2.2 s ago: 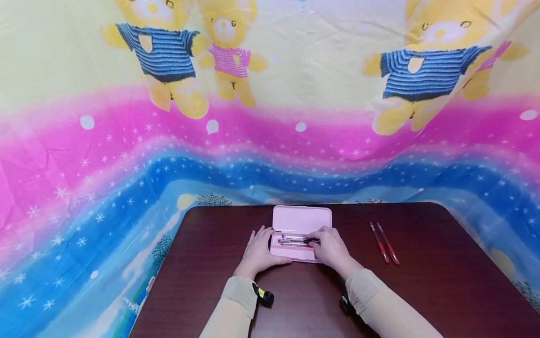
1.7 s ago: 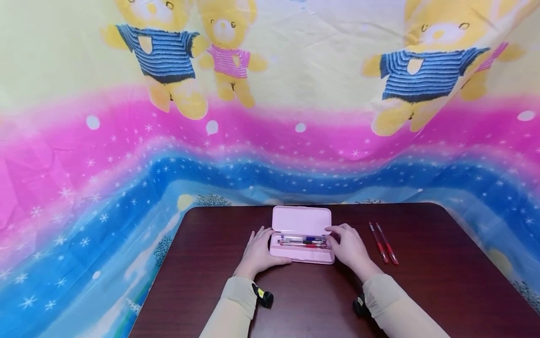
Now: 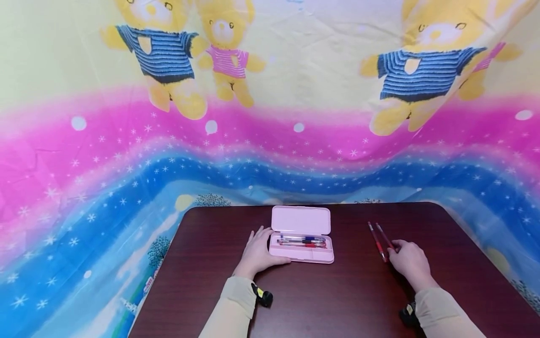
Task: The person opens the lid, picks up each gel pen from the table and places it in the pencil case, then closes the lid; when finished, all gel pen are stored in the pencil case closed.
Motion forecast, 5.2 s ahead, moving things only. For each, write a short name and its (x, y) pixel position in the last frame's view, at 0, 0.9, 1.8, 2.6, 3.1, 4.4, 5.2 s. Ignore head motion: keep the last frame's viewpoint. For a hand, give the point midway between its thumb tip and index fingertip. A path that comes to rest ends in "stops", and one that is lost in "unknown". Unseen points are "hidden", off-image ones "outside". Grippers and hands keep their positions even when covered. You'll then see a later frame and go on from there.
red gel pen: (387, 241) (385, 240) (350, 227) (308, 234) (303, 239) stops
right hand: (397, 246) (395, 246) (359, 233) (318, 238) (310, 243) (331, 233) (379, 239)

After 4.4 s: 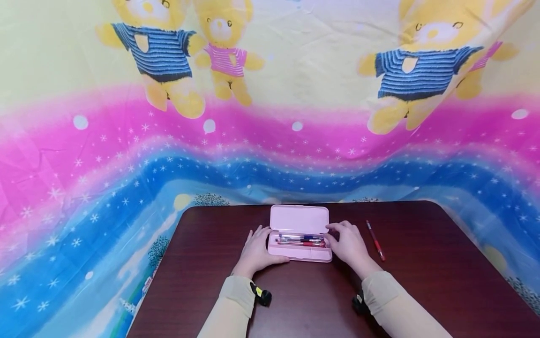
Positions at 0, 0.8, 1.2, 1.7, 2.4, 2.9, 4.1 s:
red gel pen: (375, 240) (375, 240) (376, 240) (373, 239) (365, 233) (344, 223) (300, 234)
right hand: (330, 232) (377, 237) (382, 242) (380, 245) (373, 240) (353, 230) (309, 236)

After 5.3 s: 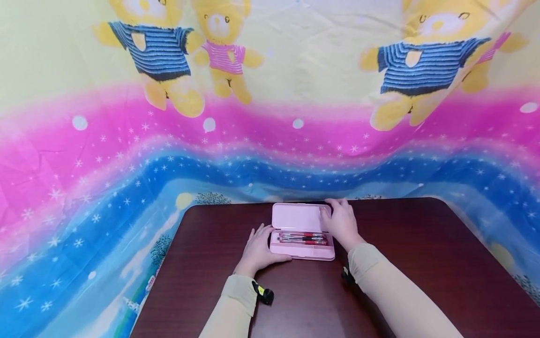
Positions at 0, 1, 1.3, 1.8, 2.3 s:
right hand: (326, 205) (323, 204) (323, 211) (320, 229) (317, 248)

